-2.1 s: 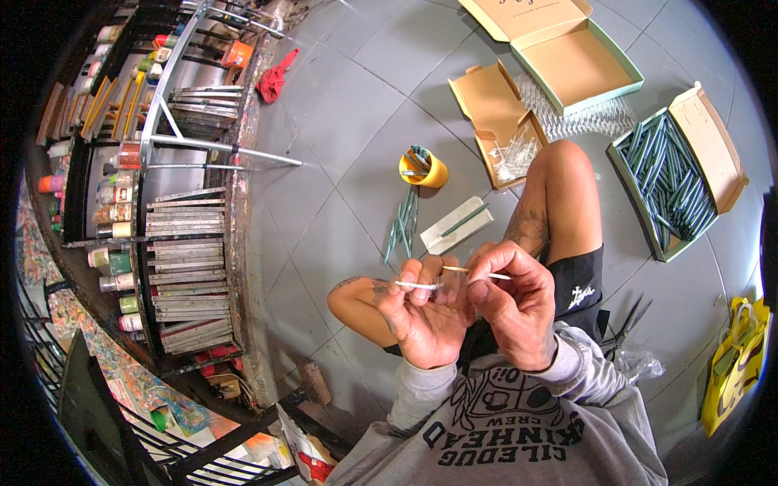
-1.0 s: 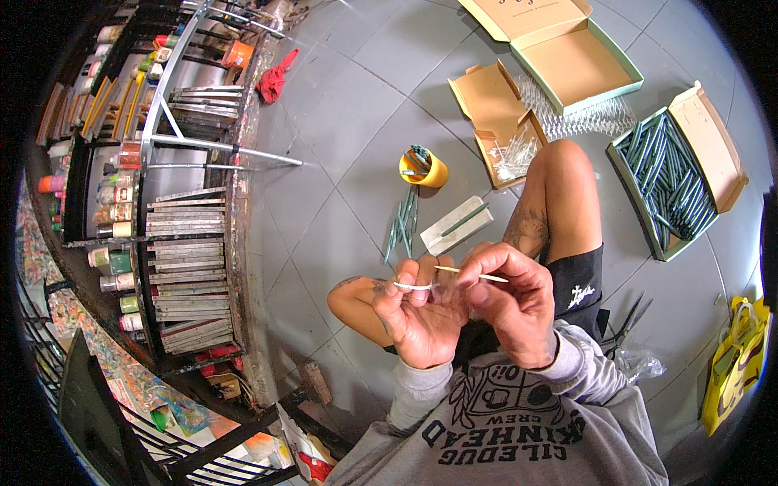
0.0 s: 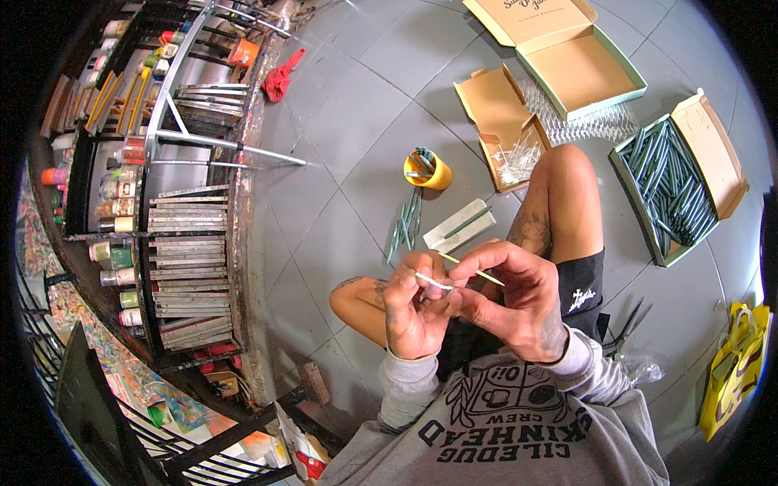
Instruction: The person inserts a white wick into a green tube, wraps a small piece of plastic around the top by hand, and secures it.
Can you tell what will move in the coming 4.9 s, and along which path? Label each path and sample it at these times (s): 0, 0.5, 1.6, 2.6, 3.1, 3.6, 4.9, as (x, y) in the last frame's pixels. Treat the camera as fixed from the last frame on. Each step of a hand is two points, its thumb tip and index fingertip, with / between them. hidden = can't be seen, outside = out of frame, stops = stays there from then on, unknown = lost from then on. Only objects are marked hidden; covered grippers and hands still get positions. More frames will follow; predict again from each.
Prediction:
wooden toothpick: (472, 269) (474, 275) (507, 323) (504, 277) (497, 299) (488, 309) (497, 291)
clear plastic strip with white markings: (435, 284) (431, 292) (456, 308) (449, 297) (438, 286) (430, 289) (449, 276)
left hand: (400, 272)/(422, 279) (391, 287)/(418, 279) (470, 316)/(459, 297) (455, 309)/(443, 290) (452, 303)/(450, 289) (438, 305)/(440, 300) (454, 302)/(452, 283)
right hand: (464, 299)/(461, 272) (465, 305)/(462, 282) (492, 328)/(495, 320) (488, 307)/(494, 291) (475, 316)/(484, 302) (467, 324)/(475, 310) (478, 306)/(486, 297)

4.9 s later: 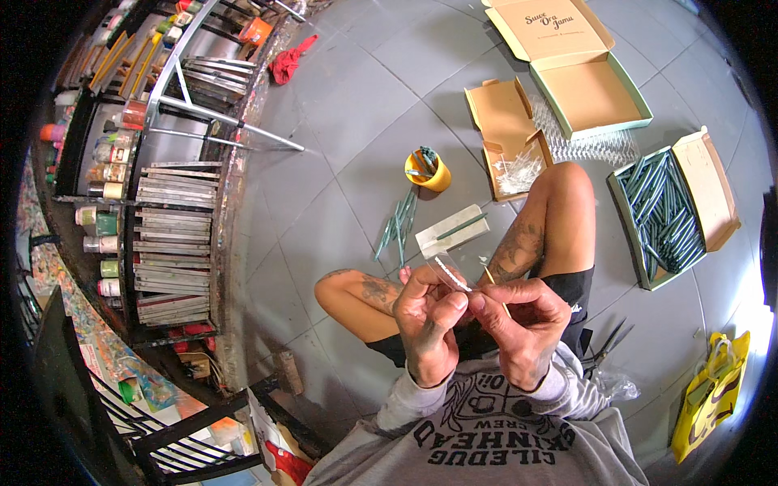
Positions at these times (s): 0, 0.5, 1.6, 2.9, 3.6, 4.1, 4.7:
wooden toothpick: (497, 293) (503, 293) (519, 267) (517, 288) (524, 288) (524, 308) (519, 339)
clear plastic strip with white markings: (452, 273) (456, 270) (504, 254) (516, 270) (523, 276) (518, 319) (496, 347)
left hand: (455, 300)/(454, 281) (449, 286)/(445, 279) (494, 296)/(481, 290) (491, 317)/(478, 320) (492, 301)/(489, 298) (491, 334)/(488, 324) (487, 357)/(474, 347)
right hand: (477, 306)/(486, 298) (487, 305)/(492, 287) (509, 269)/(508, 267) (507, 293)/(509, 292) (517, 292)/(517, 287) (518, 323)/(520, 319) (506, 355)/(503, 346)

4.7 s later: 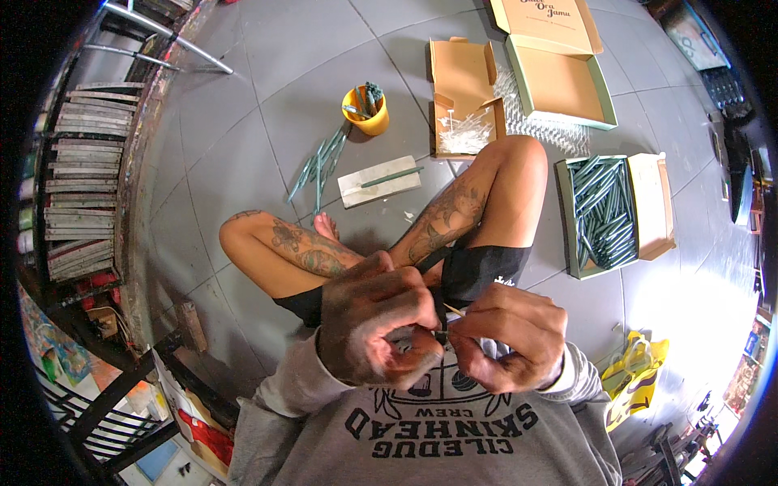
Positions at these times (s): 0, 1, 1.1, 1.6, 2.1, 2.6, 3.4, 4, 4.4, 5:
wooden toothpick: (477, 322) (533, 322) (555, 303) (483, 268) (481, 266) (484, 273) (494, 270) (488, 275) stops
clear plastic strip with white markings: (447, 328) (459, 323) (461, 300) (431, 253) (435, 250) (435, 245) (445, 245) (471, 260) (468, 261) (455, 267)
left hand: (433, 337)/(421, 326) (412, 335)/(395, 322) (396, 317)/(380, 310) (459, 279)/(458, 265) (444, 265)/(452, 264) (442, 258)/(450, 264) (456, 284)/(453, 267) (455, 295)/(455, 270) (451, 299)/(449, 271) (436, 278)/(435, 262)
right hand: (458, 338)/(459, 329) (516, 330)/(519, 326) (530, 308)/(534, 307) (490, 270)/(485, 273) (478, 287)/(473, 268) (472, 291)/(473, 272) (484, 276)/(484, 267) (472, 282)/(478, 271) (474, 284)/(477, 272) (468, 285)/(472, 273)

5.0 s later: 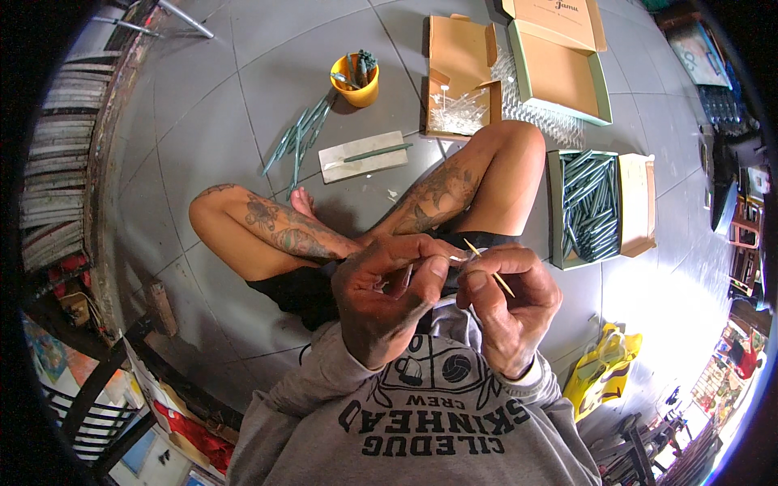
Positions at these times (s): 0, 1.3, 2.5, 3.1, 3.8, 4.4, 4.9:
wooden toothpick: (489, 267) (492, 264) (498, 265) (501, 263) (505, 262) (509, 262) (511, 260)
clear plastic strip with white markings: (459, 259) (445, 247) stops
left hand: (440, 271)/(438, 252) (406, 230)/(415, 225) (391, 220)/(407, 220) (380, 221)/(406, 220) (372, 223)/(407, 225) stops
right hand: (472, 278)/(477, 266) (477, 272)/(482, 267) (485, 272)/(488, 269) (489, 270)/(490, 265) (490, 270)/(493, 263) (495, 269)/(499, 264) (501, 266)/(502, 261)

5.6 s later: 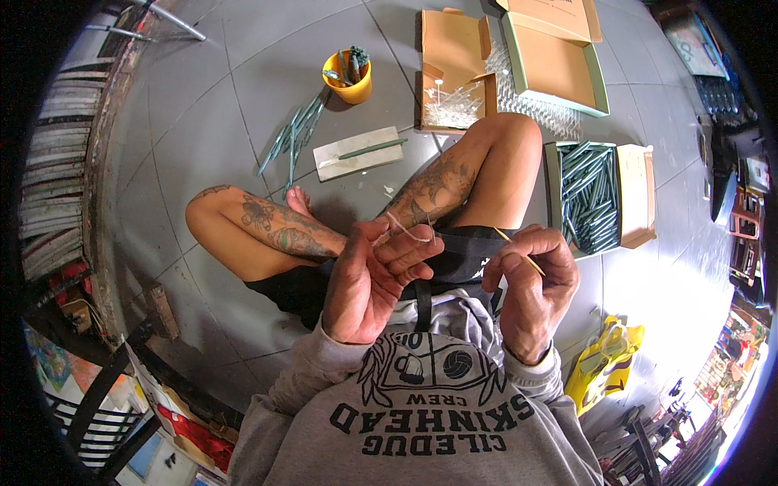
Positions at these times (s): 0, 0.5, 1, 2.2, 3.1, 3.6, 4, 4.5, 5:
wooden toothpick: (520, 253) (517, 256) (514, 261) (524, 252) (529, 250) (531, 251) (532, 251) (497, 274) (457, 286)
clear plastic strip with white markings: (438, 243) (441, 253) (434, 256) (432, 250) (435, 247) (435, 247) (435, 246) (426, 237) (407, 250)
left hand: (358, 224)/(388, 222) (356, 221)/(383, 224) (348, 223)/(358, 196) (339, 222)/(365, 224) (340, 223)/(363, 224) (333, 223)/(359, 224) (338, 221)/(362, 223) (341, 230)/(370, 225) (331, 221)/(359, 215)
right hand: (511, 257)/(510, 254) (508, 264)/(509, 260) (503, 270)/(505, 265) (517, 261)/(516, 257) (519, 257)/(521, 255) (521, 256)/(523, 254) (521, 254)/(523, 253) (494, 294)/(489, 277) (455, 313)/(453, 293)

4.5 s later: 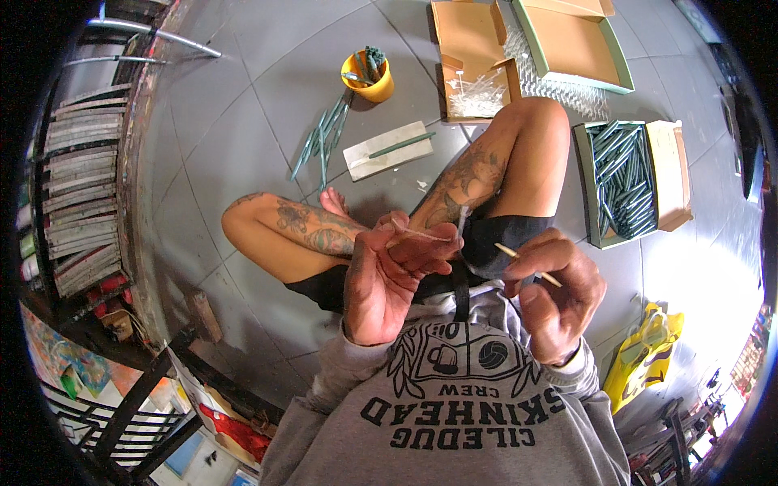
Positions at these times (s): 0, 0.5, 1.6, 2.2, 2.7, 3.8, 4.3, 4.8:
wooden toothpick: (528, 265) (488, 279) (510, 225) (531, 219) (540, 207) (496, 229) (501, 242) (492, 234)
clear plastic strip with white markings: (456, 231) (437, 245) (441, 238) (453, 226) (450, 242) (384, 218) (388, 217) (403, 221)
left hand: (371, 228)/(399, 222) (361, 220)/(388, 213) (358, 231)/(397, 217) (399, 237)/(424, 211) (415, 256)/(430, 241) (438, 246)/(443, 236) (440, 253)/(444, 239) (442, 259)/(435, 245)
right hand: (525, 286)/(520, 268) (488, 306)/(483, 286) (489, 265)/(498, 228) (533, 233)/(526, 225) (547, 222)/(539, 221) (465, 240)/(484, 235) (474, 237)/(490, 241) (470, 268)/(482, 242)

